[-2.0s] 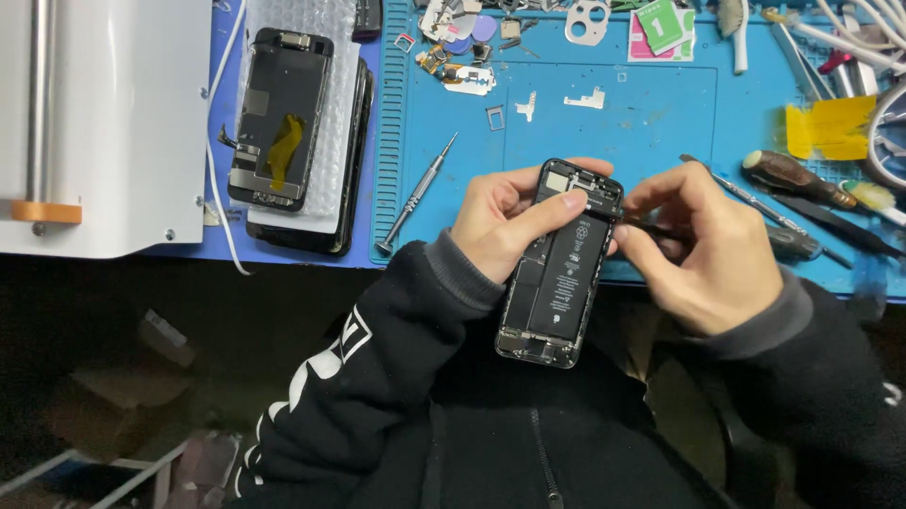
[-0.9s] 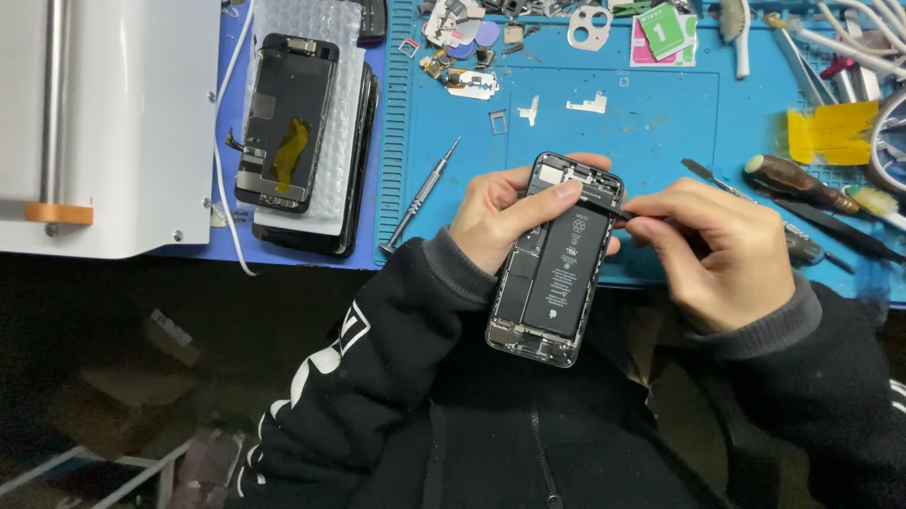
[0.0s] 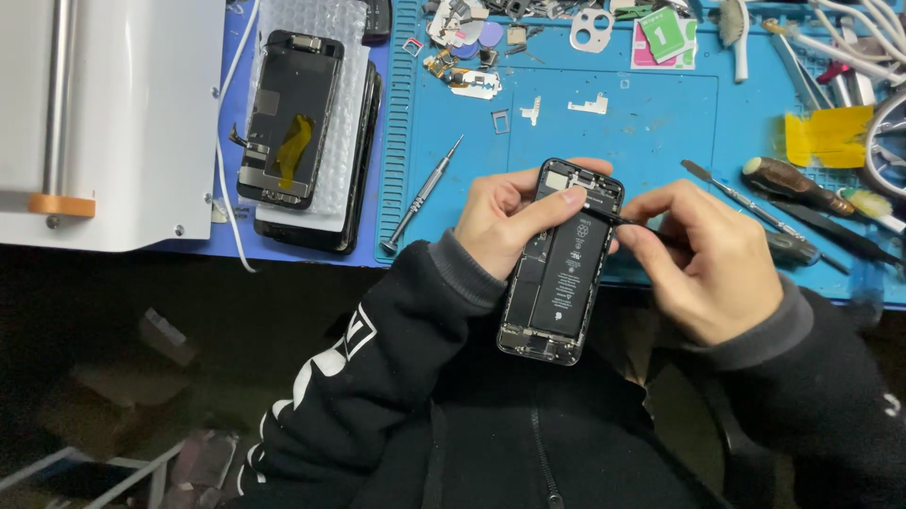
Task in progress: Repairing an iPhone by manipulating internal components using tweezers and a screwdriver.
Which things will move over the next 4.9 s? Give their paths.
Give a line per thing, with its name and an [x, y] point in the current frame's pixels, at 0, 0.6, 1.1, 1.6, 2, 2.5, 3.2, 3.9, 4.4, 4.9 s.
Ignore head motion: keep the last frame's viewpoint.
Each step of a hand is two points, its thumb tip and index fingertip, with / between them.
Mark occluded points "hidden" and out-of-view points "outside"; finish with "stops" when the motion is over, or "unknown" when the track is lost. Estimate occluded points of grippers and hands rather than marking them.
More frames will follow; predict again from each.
black tweezers: [646, 230] [637, 221] [638, 214] [633, 208] [630, 212] [640, 229] [639, 226] [635, 216] [643, 230] [643, 230]
left hand: [575, 192]/[607, 171] [576, 185]/[613, 164] [569, 177]/[607, 159] [568, 174]/[606, 157] [572, 180]/[607, 160] [580, 197]/[614, 170] [576, 191]/[615, 173] [570, 180]/[610, 168] [580, 196]/[614, 181] [583, 198]/[621, 176]
right hand: [636, 225]/[640, 209] [636, 229]/[621, 225] [637, 216]/[633, 198] [631, 212]/[636, 201] [640, 213]/[635, 196] [642, 236]/[625, 256] [637, 234]/[630, 220] [634, 217]/[633, 203] [641, 234]/[631, 230] [642, 239]/[625, 246]

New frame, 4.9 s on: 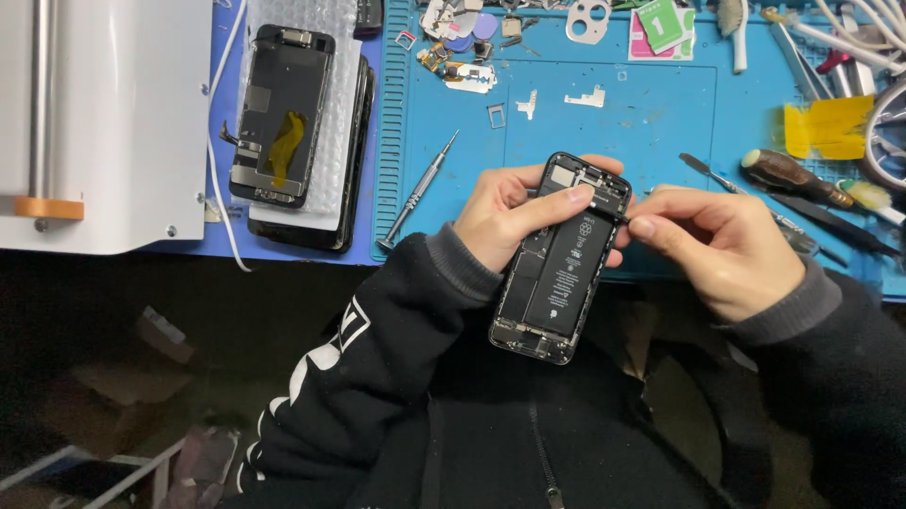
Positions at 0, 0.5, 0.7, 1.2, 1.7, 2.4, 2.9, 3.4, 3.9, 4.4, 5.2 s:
right hand: [640, 233]/[623, 240] [639, 224]/[630, 214] [634, 222]/[631, 209] [639, 217]/[640, 205] [635, 234]/[609, 251] [639, 223]/[623, 197] [641, 226]/[619, 236] [635, 231]/[622, 228] [629, 219]/[629, 208] [642, 230]/[625, 232] [634, 236]/[619, 219]

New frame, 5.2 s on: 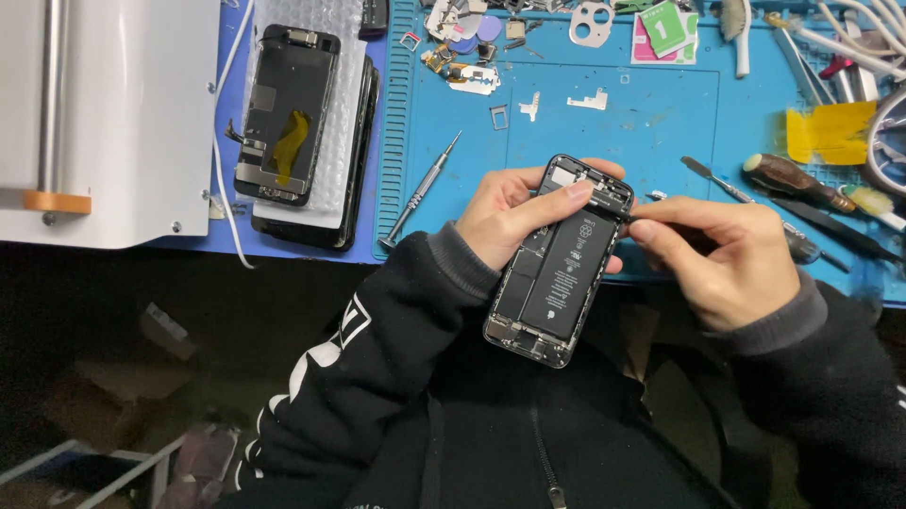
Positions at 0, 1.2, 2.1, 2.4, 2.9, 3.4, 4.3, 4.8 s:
black tweezers: [643, 222] [639, 222] [627, 212] [639, 227] [634, 218] [629, 218] [626, 213] [632, 223]
left hand: [577, 186]/[617, 174] [574, 180]/[613, 170] [563, 177]/[607, 169] [572, 184]/[613, 174] [566, 174]/[610, 169] [566, 174]/[608, 172] [560, 173]/[602, 170] [568, 184]/[609, 177]
right hand: [638, 238]/[623, 222] [640, 228]/[623, 233] [637, 214]/[634, 207] [640, 228]/[640, 217] [634, 226]/[616, 215] [630, 219]/[624, 203] [629, 212]/[622, 198] [639, 220]/[632, 210]

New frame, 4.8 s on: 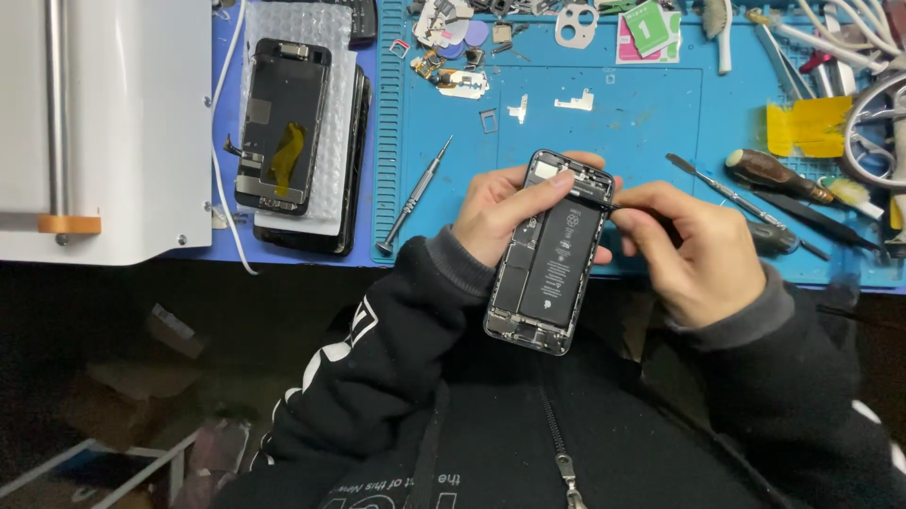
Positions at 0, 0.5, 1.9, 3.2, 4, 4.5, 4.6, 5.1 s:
opened iPhone with exposed battery: [549, 252] [554, 250] [557, 254] [562, 260] [576, 255] [537, 210] stops
black tweezers: [624, 212] [633, 208] [630, 216] [640, 227] [694, 190] [654, 225] [651, 230] [631, 252]
left hand: [559, 176]/[600, 166] [564, 171]/[604, 158] [567, 177]/[606, 170] [575, 185]/[613, 178] [554, 168]/[583, 155] [508, 197]/[480, 122] [487, 210]/[455, 129] [578, 253]/[587, 212]
right hand: [632, 209]/[624, 199] [630, 216]/[612, 212] [627, 219]/[611, 230] [638, 241]/[620, 232] [687, 209]/[675, 165] [644, 236]/[636, 205] [644, 238]/[636, 207] [630, 258]/[626, 235]

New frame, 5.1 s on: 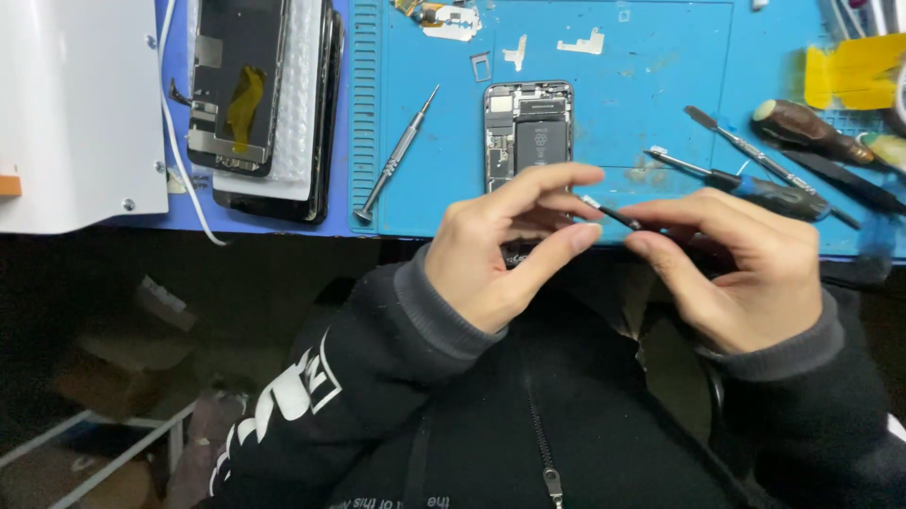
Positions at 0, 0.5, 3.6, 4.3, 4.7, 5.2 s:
black tweezers: [641, 229] [639, 245] [708, 168] [767, 185] [775, 188] [785, 184]
metal scalpel knife: hidden hidden outside [850, 212] [839, 211] [848, 207]
left hand: [583, 235]/[595, 186] [609, 199]/[620, 193] [723, 134]/[753, 143] [780, 174]/[781, 187] [788, 181]/[786, 197] [796, 178]/[793, 195]
right hand: [640, 236]/[637, 209] [643, 258]/[620, 253] outside [834, 223]/[810, 198] [827, 210]/[830, 178] [841, 202]/[846, 168]

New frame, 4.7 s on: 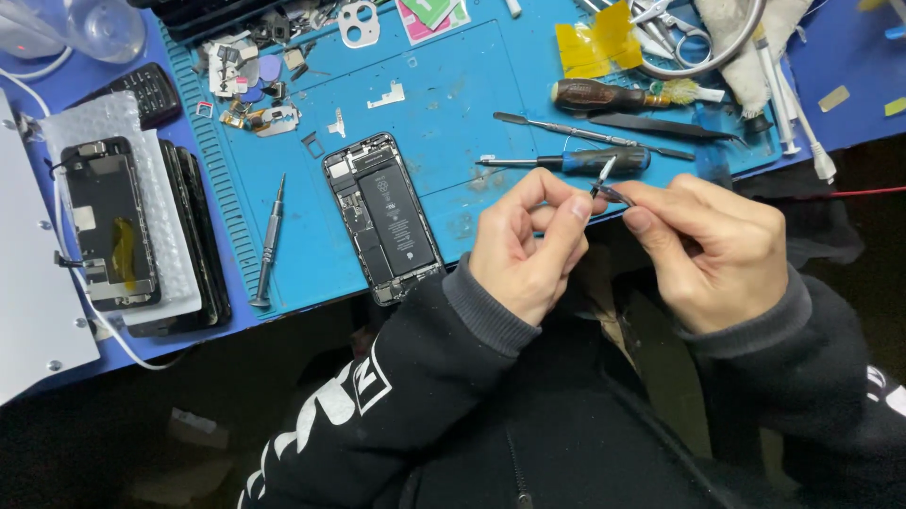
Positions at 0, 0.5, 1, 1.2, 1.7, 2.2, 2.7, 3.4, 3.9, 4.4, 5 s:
black tweezers: [580, 209] [578, 208] [570, 211] [559, 250] [523, 211] [530, 215] [513, 223] [536, 221] stops
metal scalpel knife: [640, 209] [642, 206] [636, 195] [777, 63] [578, 194] [586, 187] [619, 173] [614, 182] [607, 187] [597, 183] [583, 193]
left hand: [584, 202]/[594, 212] [581, 203]/[592, 212] [573, 211]/[579, 219] [556, 248]/[574, 262] [518, 204]/[542, 218] [525, 214]/[544, 229] [502, 213]/[532, 231] [530, 215]/[552, 234] stops
right hand: [631, 212]/[622, 185] [636, 202]/[626, 176] [629, 198]/[619, 172] [748, 135]/[732, 97] [585, 201]/[561, 168] [590, 198]/[566, 169] [621, 174]/[602, 144] [618, 186]/[597, 152] [616, 185]/[599, 158] [600, 192]/[583, 164] [595, 198]/[574, 168]

